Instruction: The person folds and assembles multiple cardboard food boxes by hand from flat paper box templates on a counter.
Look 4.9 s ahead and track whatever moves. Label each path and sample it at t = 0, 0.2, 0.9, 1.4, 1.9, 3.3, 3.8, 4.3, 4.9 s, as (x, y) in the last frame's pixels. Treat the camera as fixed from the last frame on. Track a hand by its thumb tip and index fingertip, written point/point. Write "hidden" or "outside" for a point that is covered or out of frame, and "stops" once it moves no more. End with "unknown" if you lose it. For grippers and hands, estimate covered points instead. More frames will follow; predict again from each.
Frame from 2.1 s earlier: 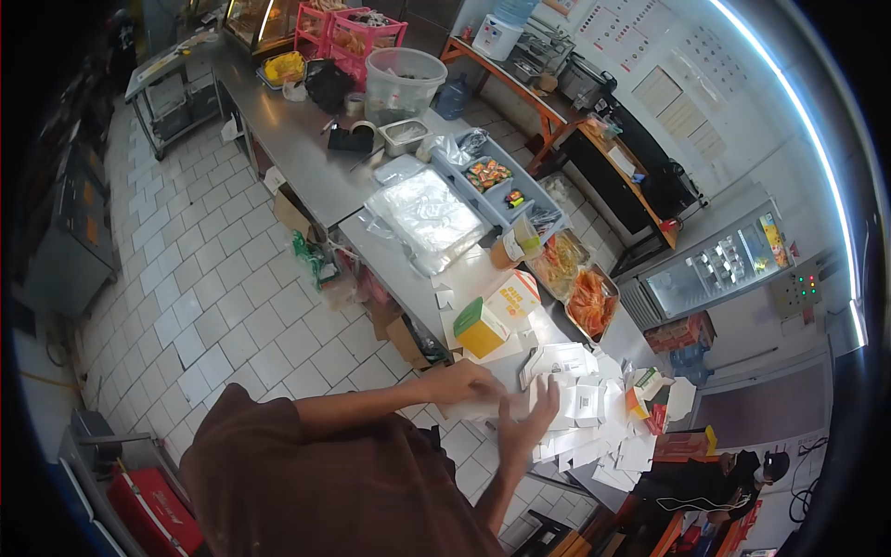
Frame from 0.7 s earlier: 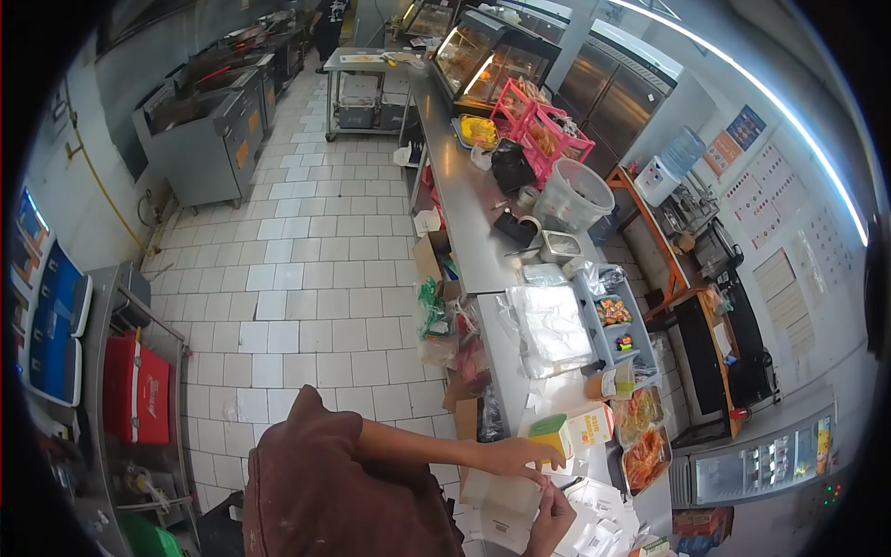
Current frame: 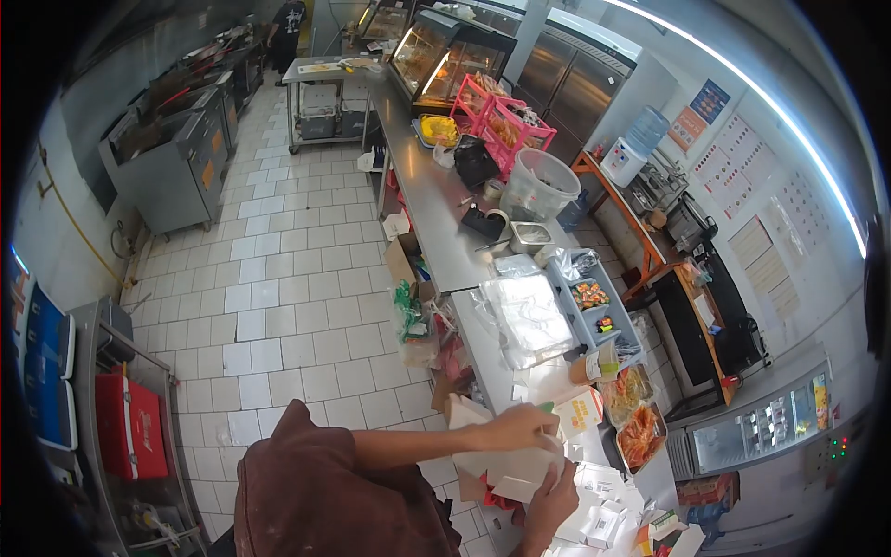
printed cardboard food box: (504, 460) (509, 467) (498, 482) (499, 479) (521, 501) (563, 487) (560, 505) (555, 512) (546, 498)
left hand: (554, 448)/(548, 435) (556, 452)/(550, 448) (548, 467)/(545, 464) (538, 464)/(536, 455) (557, 466)/(566, 453) (588, 440)/(588, 439) (575, 450)/(577, 448) (554, 457)/(570, 454) (545, 445)/(554, 446)
right hand: (552, 470)/(564, 462) (566, 469)/(569, 462) (551, 480)/(556, 477) (541, 476)/(556, 471) (542, 477)/(559, 464) (549, 466)/(565, 459) (552, 470)/(567, 460) (537, 491)/(551, 478) (545, 512)/(560, 498)

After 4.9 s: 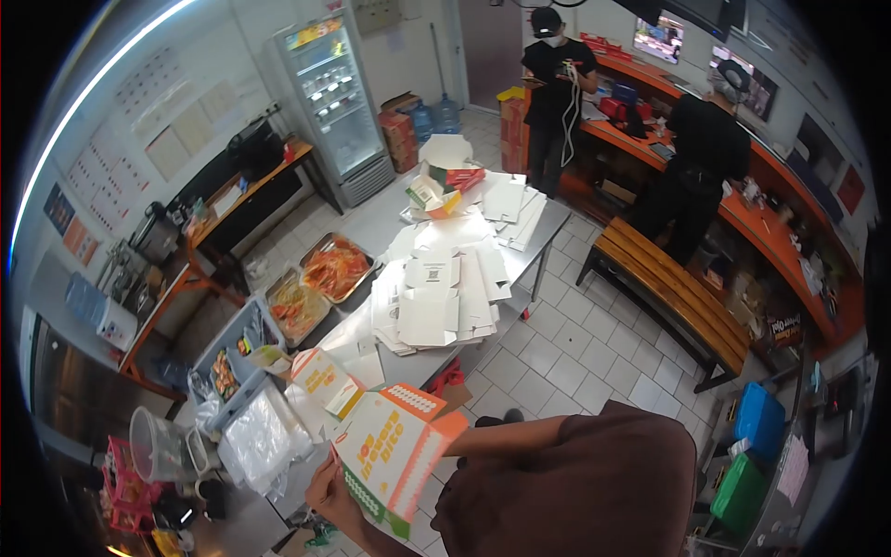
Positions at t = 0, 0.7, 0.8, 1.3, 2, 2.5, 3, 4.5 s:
printed cardboard food box: (390, 448) (325, 477) (322, 478) (315, 473) (332, 470) (336, 465) (365, 447) (412, 447)
left hand: (339, 466)/(336, 457) (313, 463)/(305, 458) (305, 463)/(297, 460) (323, 451)/(320, 447) (336, 449)/(338, 443) (341, 455)/(334, 444) (352, 450)/(334, 439) (374, 460)/(371, 449)
right hand: (397, 465)/(379, 446) (363, 471)/(348, 437) (363, 445)/(348, 393) (363, 462)/(333, 444) (339, 440)/(336, 433) (356, 452)/(340, 432) (366, 441)/(347, 421) (370, 431)/(371, 423)

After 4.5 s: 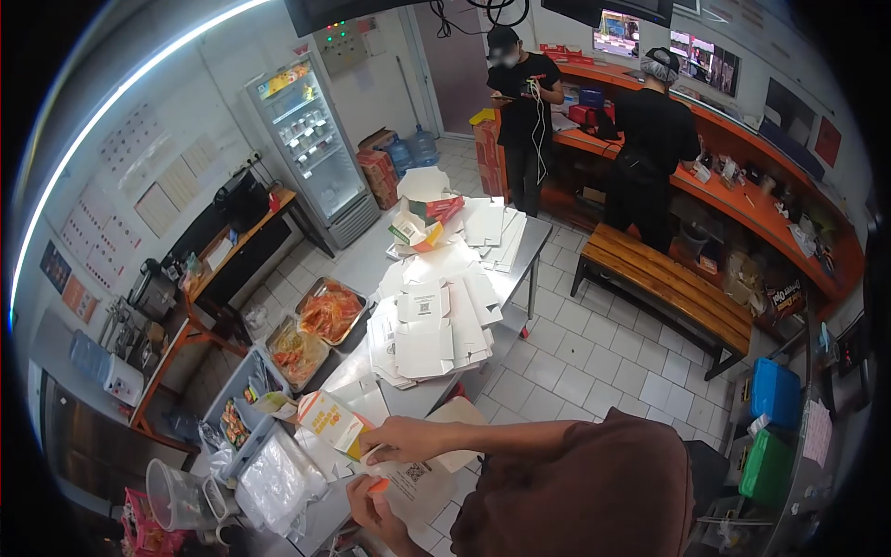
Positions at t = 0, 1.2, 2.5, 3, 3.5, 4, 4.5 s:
printed cardboard food box: (415, 473) (382, 465) (344, 444) (334, 447) (336, 489) (377, 505) (400, 511)
left hand: (380, 490)/(376, 480) (348, 492)/(344, 494) (351, 496)/(332, 484) (335, 487)/(323, 479) (312, 518)/(306, 505) (339, 492)/(344, 488) (396, 490)/(401, 474)
right hand: (373, 462)/(373, 455) (362, 440)/(380, 432) (349, 476)/(341, 466) (350, 486)/(325, 475) (360, 486)/(343, 475) (353, 461)/(351, 470) (373, 470)/(356, 465)

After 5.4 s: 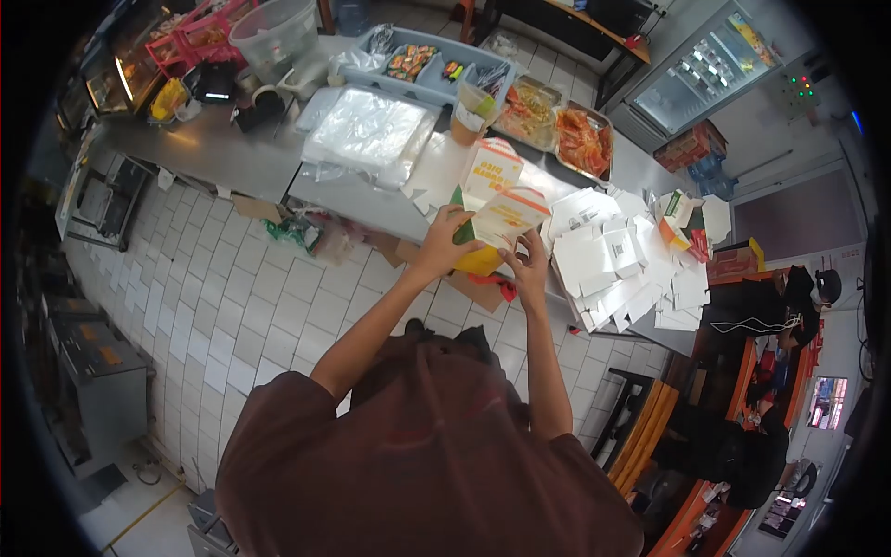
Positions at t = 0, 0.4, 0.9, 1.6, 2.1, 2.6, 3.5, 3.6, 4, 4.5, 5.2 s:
printed cardboard food box: (494, 230) (485, 179) (484, 187) stops
printed cardboard food box: (601, 260) (601, 260) (601, 260) (594, 263) (588, 271) (563, 349) (633, 356) (635, 360) (643, 378) (641, 363) (630, 368)
left hand: (482, 248)/(470, 213) (479, 187)/(464, 177) (481, 189)/(492, 162) (491, 281)/(493, 275) (547, 291)/(551, 288) (567, 331)/(573, 316) (628, 355)/(626, 346) (633, 354)/(630, 347) (653, 354)/(655, 344) (646, 336)/(640, 331) (640, 343)/(633, 339)
right hand: (501, 252)/(521, 224) (493, 191)/(509, 182) (494, 198)/(505, 197) (583, 274)/(581, 271) (573, 299)/(579, 288) (585, 330)/(589, 319) (647, 343)/(642, 339) (647, 347)/(644, 343) (644, 355)/(652, 343) (656, 349)/(660, 344) (637, 346)/(642, 345)

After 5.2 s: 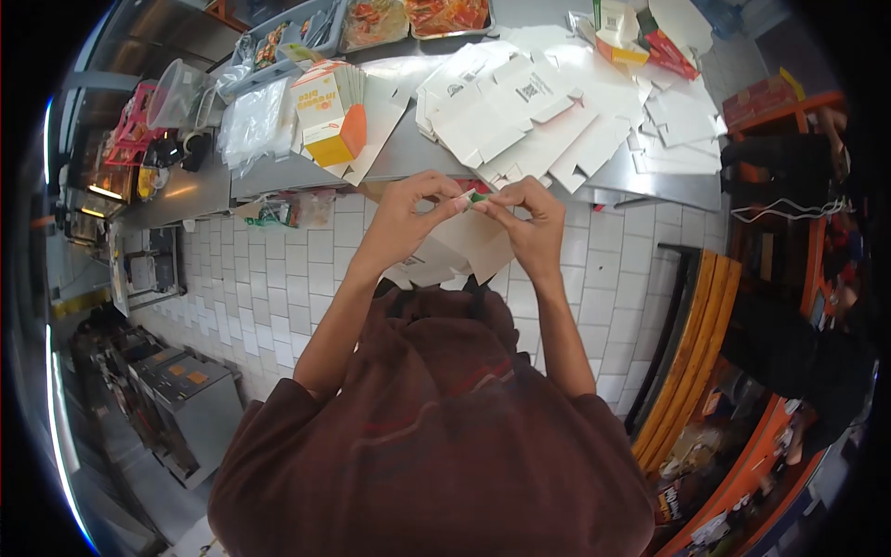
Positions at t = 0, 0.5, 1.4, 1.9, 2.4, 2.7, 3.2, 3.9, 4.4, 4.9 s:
printed cardboard food box: (452, 244) (428, 252) (347, 243) (298, 133) (373, 228) (388, 222) (301, 216) (265, 172) (292, 216) (267, 197)
left hand: (462, 201)/(461, 198) (426, 220)/(428, 206) (318, 216)/(318, 203) (278, 189)/(275, 184) (305, 172)/(314, 172) (311, 183)/(316, 172) (285, 196)/(275, 184) (295, 165)/(290, 143) (322, 187)/(315, 170) (292, 178)/(306, 154)
right hand: (481, 207)/(494, 202) (437, 218)/(453, 212) (337, 211)/(332, 189) (275, 215)/(327, 140) (351, 216)/(358, 186) (351, 219)/(360, 186) (298, 228)/(299, 192) (326, 209)/(301, 192) (323, 185)/(333, 171) (291, 204)/(293, 168)

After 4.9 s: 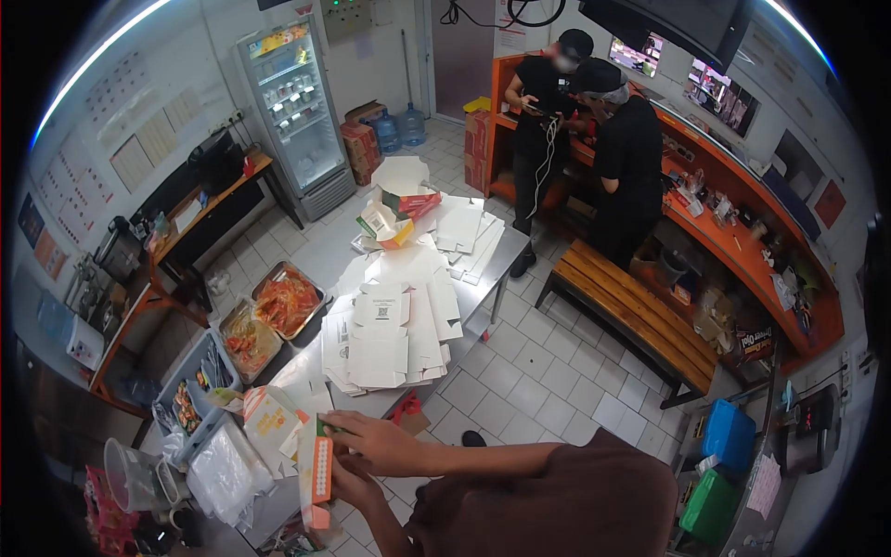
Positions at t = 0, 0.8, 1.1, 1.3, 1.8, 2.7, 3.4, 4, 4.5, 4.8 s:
printed cardboard food box: (319, 471) (347, 450) (341, 429) (343, 427) (377, 454) (361, 445) (349, 430) (337, 409) (337, 394) (336, 385)
left hand: (324, 449)/(316, 434) (333, 458)/(326, 438) (310, 448)/(299, 440) (308, 448)/(289, 436) (331, 459)/(332, 432) (342, 443)/(332, 441) (310, 447)/(302, 439) (321, 456)/(314, 444) (311, 431)/(302, 419) (304, 429)/(300, 418)
right hand: (341, 458)/(326, 433) (348, 430)/(336, 416) (354, 406)/(351, 386) (359, 397)/(352, 378) (353, 428)/(340, 415) (343, 435)/(340, 433) (341, 401)/(354, 397) (332, 426)/(322, 415) (330, 435)/(310, 417) (333, 434)/(307, 409)

